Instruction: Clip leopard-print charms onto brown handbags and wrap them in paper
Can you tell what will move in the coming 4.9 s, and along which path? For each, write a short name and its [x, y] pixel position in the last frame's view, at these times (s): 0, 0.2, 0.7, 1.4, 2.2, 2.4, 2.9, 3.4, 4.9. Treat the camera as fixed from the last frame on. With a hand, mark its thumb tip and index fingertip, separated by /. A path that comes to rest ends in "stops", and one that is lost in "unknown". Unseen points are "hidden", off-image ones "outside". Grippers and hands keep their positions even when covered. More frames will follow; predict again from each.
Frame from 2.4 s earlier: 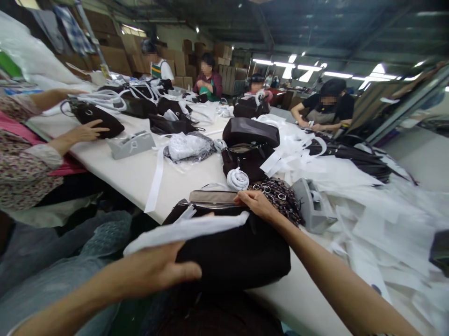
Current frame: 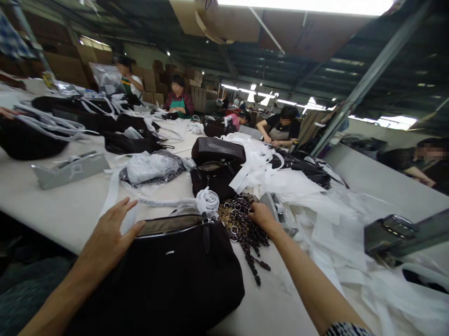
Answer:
dark brown handbag: [165, 278] [168, 286] [168, 286] [168, 286] [168, 286] [168, 286] [168, 286] [170, 284] [165, 290]
leopard-print charm with cords: hidden hidden [258, 208] [206, 306] [197, 323] [201, 317] [205, 302] [220, 274] [215, 266]
left hand: [144, 222]/[139, 203] [139, 241]/[140, 219] [181, 259]/[190, 245] [203, 270]/[208, 279] [198, 268]/[194, 279] [194, 266]/[193, 279] [196, 256]/[192, 267] [197, 234]/[199, 230] [207, 232]/[206, 232]
right hand: [252, 216]/[251, 211] [255, 211]/[252, 209] [268, 188]/[270, 188] [216, 258]/[222, 249] [200, 290]/[203, 258] [199, 293]/[198, 268] [200, 258]/[201, 268] [213, 226]/[217, 237] [215, 225]/[216, 232]

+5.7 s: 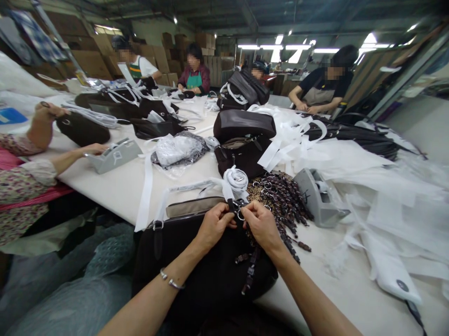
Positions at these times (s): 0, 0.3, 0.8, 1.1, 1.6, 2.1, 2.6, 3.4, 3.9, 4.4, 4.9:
dark brown handbag: [205, 263] [207, 263] [208, 263] [208, 269] [201, 281] stops
leopard-print charm with cords: [250, 245] [250, 245] [246, 235] [244, 239] [231, 239] [233, 246] [231, 244] [230, 244] [216, 236] [213, 239] [214, 247]
white wrapping paper sheet: hidden hidden hidden hidden hidden hidden hidden outside outside [194, 303] [208, 283]
left hand: [236, 213]/[235, 213] [236, 214]/[236, 215] [239, 214]/[238, 210] [233, 217]/[231, 219] [234, 223]/[242, 233] [242, 236]/[241, 242] [247, 244]/[236, 243] [243, 247]/[232, 235] [225, 241]/[221, 239] [229, 240]/[225, 233] [218, 257]/[214, 232]
right hand: [243, 209]/[246, 216] [244, 209]/[245, 218] [247, 203]/[247, 209] [244, 221]/[246, 211] [242, 249]/[244, 232] [240, 280]/[238, 276] [419, 238]/[406, 223] outside unknown

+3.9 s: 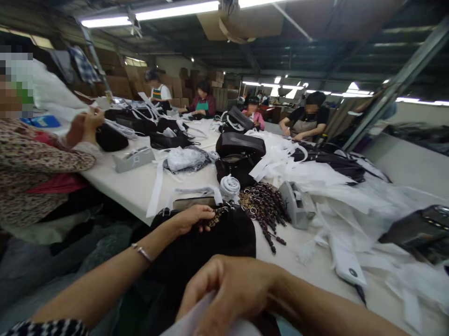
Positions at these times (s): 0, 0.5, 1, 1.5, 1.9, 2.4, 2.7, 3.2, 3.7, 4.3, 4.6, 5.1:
leopard-print charm with cords: [213, 219] [210, 221] [210, 228] [213, 232] [217, 228] [214, 231] [214, 231] [214, 231] [214, 231] [214, 231] [214, 231] [219, 228]
white wrapping paper sheet: [203, 320] [193, 256] [204, 250] [213, 253] [212, 251] [199, 247] stops
thin plastic tag fastener: hidden hidden hidden hidden hidden [308, 250] [314, 254] [284, 245] [246, 233] [230, 237] [233, 227] [230, 228]
left hand: [218, 215]/[216, 218] [222, 213]/[219, 213] [213, 227]/[211, 213] [213, 231]/[212, 227] [215, 234]/[213, 222] [296, 259]/[300, 257] [306, 257]/[305, 259] [285, 254]/[279, 266] [239, 236]/[244, 249] [231, 245]/[235, 251] [225, 234]/[230, 242] [222, 228]/[219, 224]
right hand: outside/[191, 320] [217, 226]/[217, 221] [224, 222]/[220, 221] [230, 239]/[225, 227] [313, 253]/[298, 244] [313, 255]/[304, 251] [316, 256]/[308, 252] [322, 260]/[309, 256] [272, 237]/[265, 233] [239, 223]/[236, 218] [241, 221]/[238, 223] [234, 230]/[233, 236]

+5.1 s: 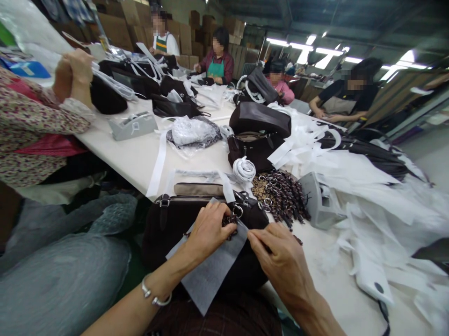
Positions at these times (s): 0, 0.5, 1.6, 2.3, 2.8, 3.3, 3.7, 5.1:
leopard-print charm with cords: [228, 221] [223, 222] [221, 226] [225, 228] [223, 225] [216, 238] [220, 247] [226, 227]
thin plastic tag fastener: [246, 230] [239, 225] [233, 228] [234, 223] [227, 221] [228, 222] [227, 223] hidden
left hand: [232, 224]/[230, 218] [229, 225]/[225, 220] [227, 227]/[224, 222] [226, 231]/[228, 226] [223, 227]/[225, 217] [221, 214]/[225, 212] [227, 221]/[224, 214] [224, 212]/[227, 189]
right hand: [252, 234]/[249, 240] [244, 227]/[243, 236] [241, 229]/[237, 236] [241, 222]/[244, 234] [232, 221]/[235, 231] [233, 224]/[236, 235] [232, 224]/[236, 234] [236, 210]/[229, 209]

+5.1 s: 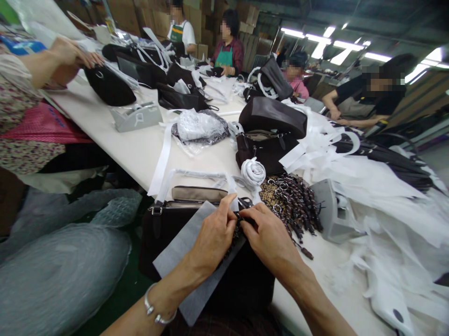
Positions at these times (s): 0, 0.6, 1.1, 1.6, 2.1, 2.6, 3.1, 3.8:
left hand: [231, 221]/[236, 196] [231, 219]/[234, 195] [232, 217]/[238, 192] [235, 216]/[243, 198] [238, 214]/[243, 209] [239, 212]/[242, 218] [238, 211]/[239, 218] [237, 221]/[240, 227]
right hand: [246, 221]/[238, 218] [246, 217]/[239, 218] [246, 214]/[243, 220] [245, 211]/[245, 214] [250, 211]/[249, 215] [256, 231]/[256, 234] [294, 232]/[296, 235] [247, 224]/[245, 218]

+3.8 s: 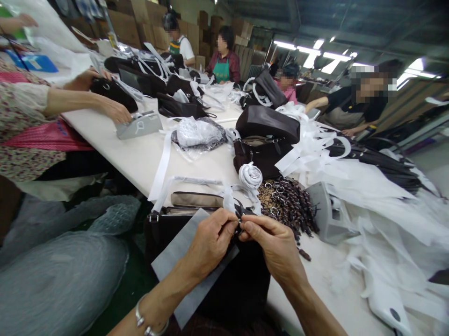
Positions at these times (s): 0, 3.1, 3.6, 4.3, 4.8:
leopard-print charm with cords: [234, 238] [217, 251] stops
left hand: [236, 222]/[238, 228] [138, 233]/[142, 227] stops

